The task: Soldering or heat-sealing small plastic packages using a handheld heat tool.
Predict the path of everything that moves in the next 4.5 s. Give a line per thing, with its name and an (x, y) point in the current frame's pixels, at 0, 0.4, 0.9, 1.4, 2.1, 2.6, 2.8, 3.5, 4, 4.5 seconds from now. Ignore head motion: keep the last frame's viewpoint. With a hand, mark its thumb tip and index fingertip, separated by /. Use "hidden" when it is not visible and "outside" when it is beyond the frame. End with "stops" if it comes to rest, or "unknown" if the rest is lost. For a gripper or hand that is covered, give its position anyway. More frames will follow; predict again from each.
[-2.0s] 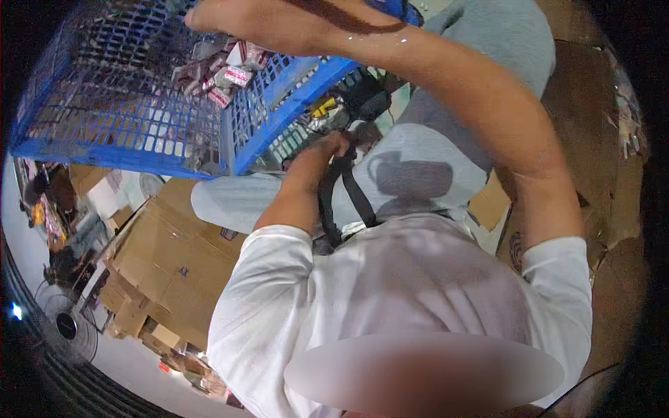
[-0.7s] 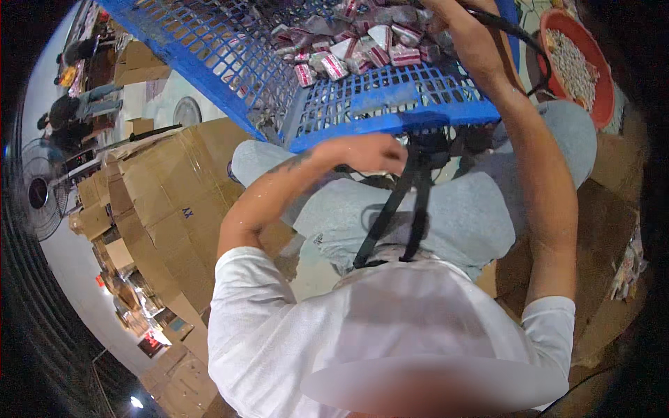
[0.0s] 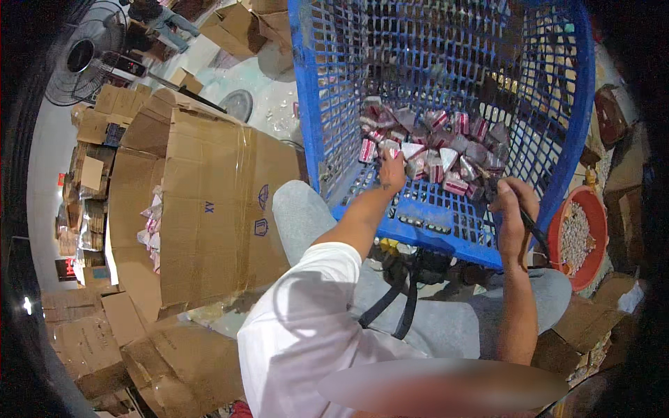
black corded heat tool with metal tip: (500, 190) (513, 188) (478, 200) (469, 209) (471, 203) (466, 210) (462, 212) (462, 217) (461, 218) (473, 216)
small plastic cake-slice piece: (391, 149) (389, 150) (415, 170) (425, 177) (421, 175) (406, 178) (408, 181) stops
left hand: (400, 166)/(399, 149) (407, 166)/(398, 147) (410, 177)/(412, 151) (417, 181)/(423, 161) (401, 163)/(416, 156) (388, 155)/(414, 157) (391, 156)/(417, 163) (393, 160)/(418, 164) (395, 164)/(419, 167) (388, 173)/(419, 171)
right hand: (503, 186)/(500, 183) (510, 182)/(507, 176) (477, 202)/(477, 193) (463, 209)/(464, 200) (468, 205)/(468, 197) (461, 213)/(463, 203) (457, 215)/(459, 204) (455, 219)/(459, 209) (454, 219)/(458, 211) (468, 217)/(469, 207)

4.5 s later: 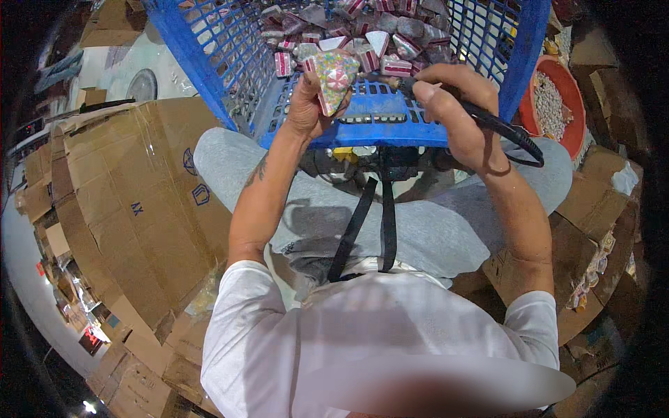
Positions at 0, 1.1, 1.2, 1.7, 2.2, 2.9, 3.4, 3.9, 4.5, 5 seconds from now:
black corded heat tool with metal tip: (429, 92) (490, 47) (493, 47) (480, 43) (468, 45) (415, 92) (413, 95) (411, 96) (430, 88) (417, 99)
small plastic cake-slice piece: hidden hidden hidden (369, 66) (364, 60) (347, 76) stops
left hand: (297, 75)/(341, 61) (348, 61)/(330, 31) (380, 60)/(361, 36) (363, 74)/(376, 64) (371, 62)/(362, 45) (339, 67)/(344, 52) (340, 66)/(341, 51) (344, 69)/(342, 53) stops
right hand: (421, 94)/(418, 82) (498, 44)/(483, 36) (502, 43)/(488, 37) (484, 38)/(472, 32) (472, 38)/(458, 32) (410, 96)/(408, 84) (408, 99)/(406, 88) (404, 101)/(405, 88) (429, 91)/(422, 82) (413, 103)/(413, 92)

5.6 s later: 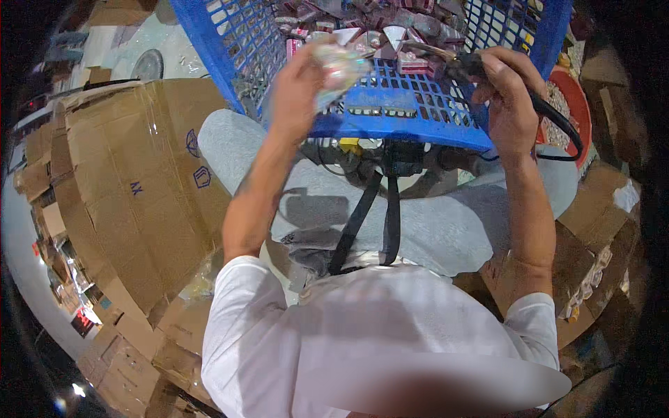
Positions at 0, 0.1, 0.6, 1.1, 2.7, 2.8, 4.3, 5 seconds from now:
black corded heat tool with metal tip: (481, 66) (497, 63) (502, 55) (499, 59) (422, 87) (422, 87) (436, 92) (419, 114)
small plastic cake-slice piece: (337, 71) (200, 115) hidden hidden hidden hidden hidden hidden
small plastic cake-slice piece: (319, 40) (319, 40) (319, 40) (320, 45) (357, 61) (357, 61) (355, 64) (326, 83)
left hand: (329, 67)/(332, 43) (180, 120)/(180, 93) (327, 58)/(323, 29) (345, 66)/(341, 54) (354, 49)/(333, 41) (355, 49)/(333, 41) (354, 53)/(332, 43) (315, 71)/(295, 63)
right hand: (489, 65)/(474, 55) (507, 58)/(491, 49) (517, 51)/(504, 43) (517, 61)/(502, 53) (415, 89)/(414, 81) (415, 88)/(415, 80) (428, 95)/(427, 83) (415, 122)/(414, 103)

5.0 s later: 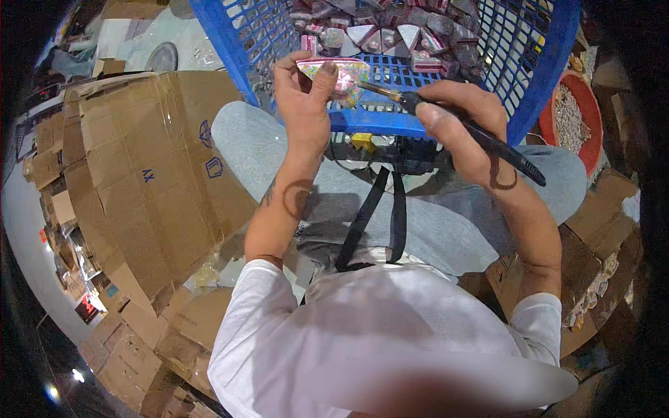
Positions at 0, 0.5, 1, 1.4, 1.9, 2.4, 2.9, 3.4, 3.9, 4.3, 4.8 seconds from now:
black corded heat tool with metal tip: (429, 108) (422, 110) (483, 80) (520, 54) (511, 68) (457, 58) (442, 81) (438, 82) (438, 84) (437, 85) (469, 72)
small plastic cake-slice piece: (339, 77) (344, 78) (268, 98) hidden hidden hidden hidden hidden hidden hidden hidden
small plastic cake-slice piece: hidden hidden hidden hidden (342, 2) (344, 45) (372, 56) (370, 56) (371, 56) (372, 56) (328, 57)
left hand: (328, 65)/(308, 57) (338, 68)/(313, 59) (222, 104)/(221, 88) (142, 116)/(111, 111) (344, 18)/(344, 15) (327, 30)/(353, 33) (359, 43)/(371, 33) (358, 46)/(369, 34) (366, 49)/(369, 36) (367, 50)/(371, 35) (289, 55)/(304, 34)
right hand: (425, 115)/(424, 98) (415, 119)/(418, 104) (488, 78)/(474, 66) (532, 54)/(516, 45) (519, 62)/(506, 57) (461, 54)/(453, 51) (436, 81)/(435, 71) (432, 84)/(433, 75) (430, 87)/(431, 77) (428, 88)/(431, 76) (468, 72)/(461, 64)

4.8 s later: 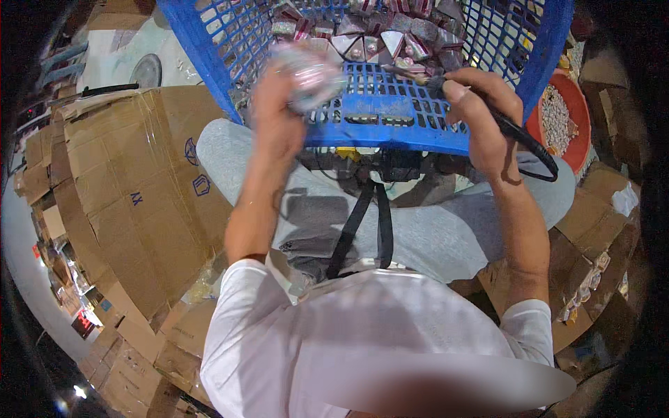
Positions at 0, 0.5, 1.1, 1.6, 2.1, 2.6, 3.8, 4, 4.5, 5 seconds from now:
black corded heat tool with metal tip: (454, 90) (464, 80) (474, 79) (455, 78) (448, 77) (452, 81) (430, 96) (429, 97) (428, 97) (444, 95)
small plastic cake-slice piece: hidden hidden (300, 58) (336, 55) (364, 52) (377, 55) (363, 60) stops
left hand: (269, 76)/(284, 51) (289, 80)/(272, 60) (308, 64)/(299, 53) (344, 60)/(333, 41) (359, 56)/(355, 33) (362, 68)/(364, 37) (352, 67)/(353, 35) (354, 70)/(353, 36) (356, 74)/(357, 40) (345, 73)/(355, 43)
right hand: (453, 91)/(445, 81) (470, 73)/(461, 66) (481, 76)/(471, 68) (462, 73)/(454, 65) (453, 79)/(447, 68) (448, 83)/(444, 70) (421, 99)/(427, 83) (420, 100)/(424, 88) (420, 101)/(423, 89) (439, 96)/(441, 84)

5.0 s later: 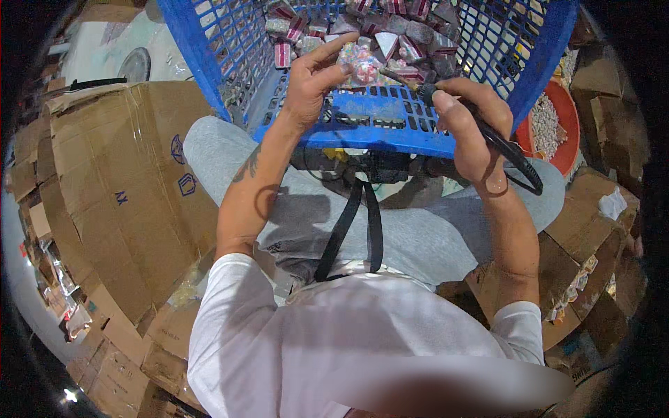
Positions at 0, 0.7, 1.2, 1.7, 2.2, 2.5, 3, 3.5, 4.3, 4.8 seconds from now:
black corded heat tool with metal tip: (444, 100) (480, 86) (488, 89) (452, 78) (436, 97) (435, 102) (430, 104) (428, 103) (435, 108) (453, 95)
small plastic cake-slice piece: (282, 55) (283, 50) (284, 47) (326, 57) (344, 76) (346, 77) (344, 79) (345, 80) (349, 85) (273, 93)
left hand: (341, 72)/(353, 43) (289, 40)/(292, 22) (284, 49)/(294, 32) (320, 55)/(319, 36) (347, 86)/(347, 45) (343, 89)/(355, 50) (347, 91)/(355, 51) (348, 94)/(357, 52) (348, 101)/(362, 60) (259, 103)/(250, 65)
right hand: (439, 101)/(440, 89) (483, 78)/(474, 74) (495, 85)/(487, 76) (451, 79)/(444, 70) (432, 98)/(429, 86) (431, 103)/(431, 91) (427, 106)/(424, 94) (424, 108)/(424, 94) (431, 110)/(429, 98) (456, 96)/(449, 84)

